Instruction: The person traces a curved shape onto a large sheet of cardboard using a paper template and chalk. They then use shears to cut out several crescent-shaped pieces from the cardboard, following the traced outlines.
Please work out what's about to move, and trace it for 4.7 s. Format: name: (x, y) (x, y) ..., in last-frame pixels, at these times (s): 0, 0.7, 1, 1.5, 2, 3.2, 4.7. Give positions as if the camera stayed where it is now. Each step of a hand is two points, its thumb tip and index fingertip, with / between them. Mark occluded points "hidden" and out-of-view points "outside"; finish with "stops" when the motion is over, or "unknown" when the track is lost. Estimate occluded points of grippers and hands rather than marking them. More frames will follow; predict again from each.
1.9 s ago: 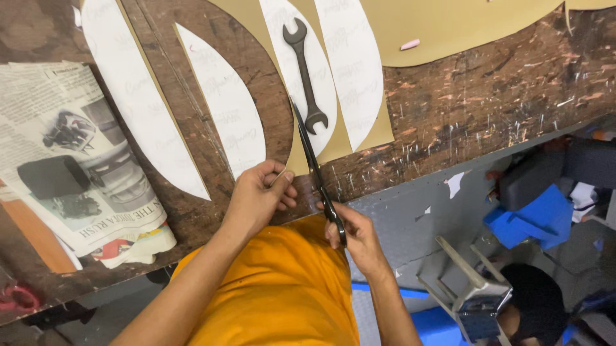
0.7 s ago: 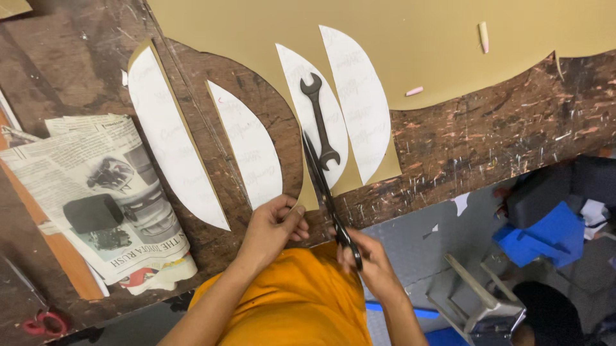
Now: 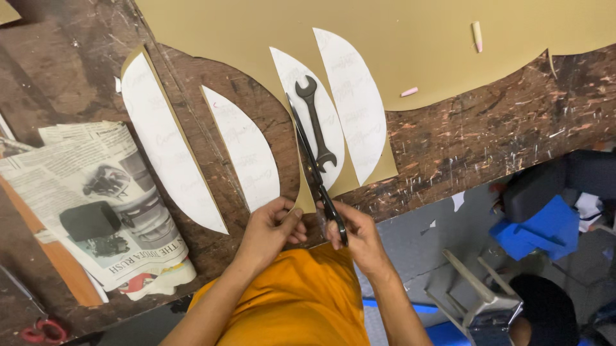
black tailor's shears: (317, 175) (311, 158) (309, 149) (307, 144) (298, 141) (319, 231) (278, 220)
thin tan scrap strip: (302, 167) (301, 168) (300, 164) (297, 161) (289, 158) (236, 118) (236, 118)
left hand: (299, 211)/(303, 214) (297, 211)/(301, 214) (296, 212)/(300, 215) (295, 214)/(299, 217) (291, 212)/(296, 215) (326, 178)/(339, 153) (334, 162)/(344, 131)
right hand: (328, 222)/(319, 204) (323, 207)/(315, 188) (323, 202)/(314, 182) (320, 197)/(310, 176) (311, 195)/(302, 174) (308, 274)/(305, 262) (260, 257)/(249, 237)

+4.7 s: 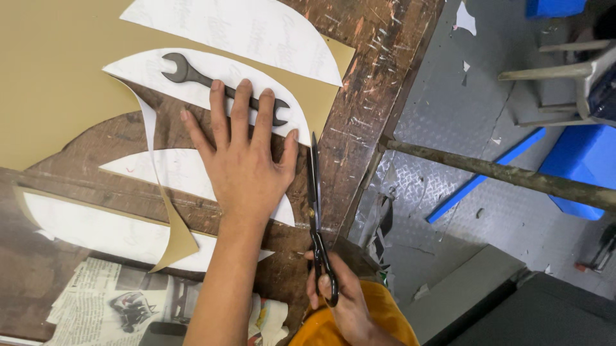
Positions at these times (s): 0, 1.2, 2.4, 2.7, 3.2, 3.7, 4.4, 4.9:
black tailor's shears: (316, 223) (319, 209) (337, 191) (342, 188) (348, 173) (356, 154) (368, 134) (374, 118)
left hand: (293, 130)/(268, 91) (293, 126)/(268, 88) (297, 130)/(272, 90) (299, 132)/(267, 90) (298, 135)/(267, 92) (304, 133)/(274, 94) (309, 134)/(272, 90) (313, 126)/(240, 95)
right hand: (323, 273)/(307, 257) (326, 262)/(314, 246) (350, 241)/(340, 222) (363, 237)/(349, 216) (373, 222)/(358, 202) (386, 197)/(370, 183) (412, 167)/(388, 155) (428, 150)/(398, 140)

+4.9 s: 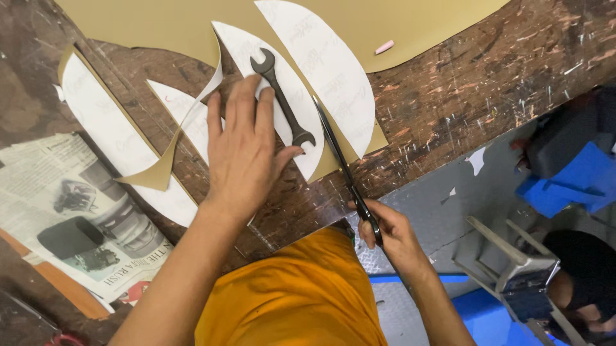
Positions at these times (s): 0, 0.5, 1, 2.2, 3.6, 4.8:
black tailor's shears: (347, 177) (353, 165) (354, 159) (345, 118) (335, 63) (320, 16)
left hand: (302, 155)/(265, 91) (297, 163)/(267, 96) (295, 165)/(267, 103) (264, 119)/(248, 78) (257, 121)/(240, 73) (270, 129)/(251, 80)
right hand: (367, 229)/(353, 205) (375, 215)/(363, 197) (380, 203)/(367, 183) (390, 162)/(376, 151) (396, 90)/(383, 75) (392, 14)/(382, 7)

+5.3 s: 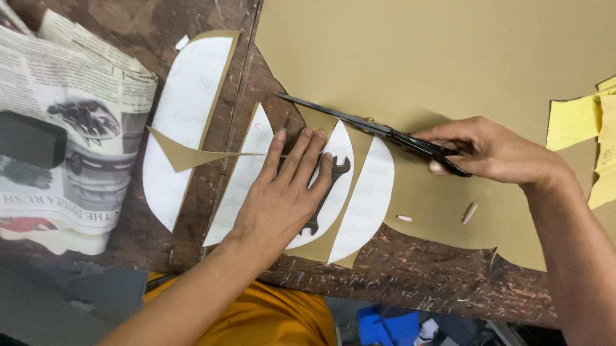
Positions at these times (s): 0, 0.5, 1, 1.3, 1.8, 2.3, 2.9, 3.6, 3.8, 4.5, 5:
black tailor's shears: (377, 130) (450, 188) (409, 326) outside (531, 292) (533, 302) (567, 318) stops
dark double-ended wrench: (322, 195) (322, 195) (322, 195) (322, 195) (286, 198) (287, 197) (320, 273) stops
white-faced crescent piece: (326, 189) (326, 189) (326, 189) (326, 189) (288, 205) (292, 219) outside stops
thin tan scrap strip: (231, 154) (244, 165) (248, 185) (165, 247) hidden hidden hidden hidden hidden hidden hidden
short pink chalk: (404, 218) (404, 218) (404, 218) (404, 218) (404, 218) (404, 218) (403, 239) (445, 297) stops
left hand: (297, 199)/(323, 155) (283, 205)/(306, 184) (251, 211)/(266, 198) (166, 262)/(176, 249) (281, 177)/(259, 156) (275, 157)/(265, 154) (338, 213)/(342, 176) (346, 231)/(365, 185) (346, 230)/(364, 182) stops
right hand: (428, 170)/(413, 146) (460, 223)/(450, 203) (415, 316)/(397, 287) (411, 318)/(396, 287) (474, 234)/(502, 229) (470, 230)/(500, 222) (392, 187)/(396, 179) (361, 222)/(375, 205) (357, 225)/(371, 205) (359, 231)/(374, 212) (360, 230)/(373, 210)

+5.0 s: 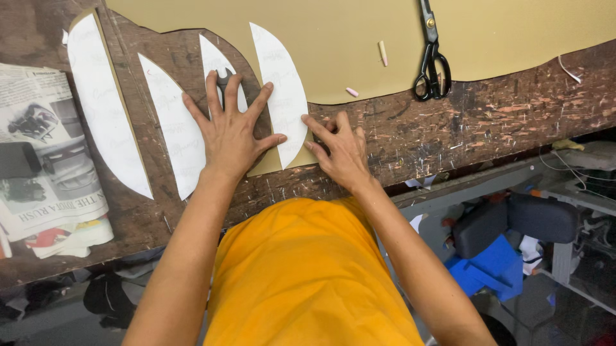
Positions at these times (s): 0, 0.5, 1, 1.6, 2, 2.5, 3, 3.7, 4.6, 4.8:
dark double-ended wrench: (230, 110) (230, 110) (230, 110) (230, 110) (230, 110) (230, 110) (230, 110) (224, 125) (279, 106) (277, 109)
left hand: (288, 143)/(271, 86) (285, 147)/(265, 85) (284, 150)/(265, 83) (282, 148)/(263, 83) (283, 145)/(264, 82) (281, 145)/(262, 82) (280, 148)/(262, 83) (225, 118)/(210, 102) (279, 96)/(268, 98) (276, 100)/(262, 104)
right hand: (308, 147)/(305, 120) (307, 145)/(305, 116) (306, 146)/(304, 116) (305, 146)/(303, 115) (305, 145)/(302, 115) (303, 147)/(300, 115) (303, 148)/(299, 119) (309, 156)/(309, 124) (306, 155)/(300, 124) (306, 160)/(298, 130)

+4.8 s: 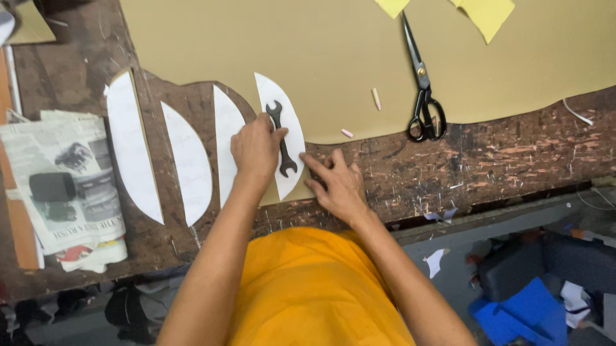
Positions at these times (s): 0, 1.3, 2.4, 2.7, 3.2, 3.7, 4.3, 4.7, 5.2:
black tailor's shears: (422, 77) (401, 115) (300, 240) (299, 239) (297, 229) (293, 207) (292, 195) (290, 185) (287, 169)
left hand: (282, 130)/(269, 133) (260, 200)/(255, 194) (271, 200)/(269, 198) (271, 200)/(268, 198) (270, 198)/(268, 196) (270, 201)/(268, 199) (270, 201)/(267, 198) (271, 199)/(268, 195) (270, 195)/(267, 192)
right hand: (309, 185)/(302, 156) (412, 159)/(405, 162) (309, 296)/(303, 280) (310, 296)/(303, 281) (307, 284)/(300, 270) (303, 269)/(295, 252) (297, 254)/(292, 242) (296, 242)/(292, 231) (293, 227)/(289, 217)

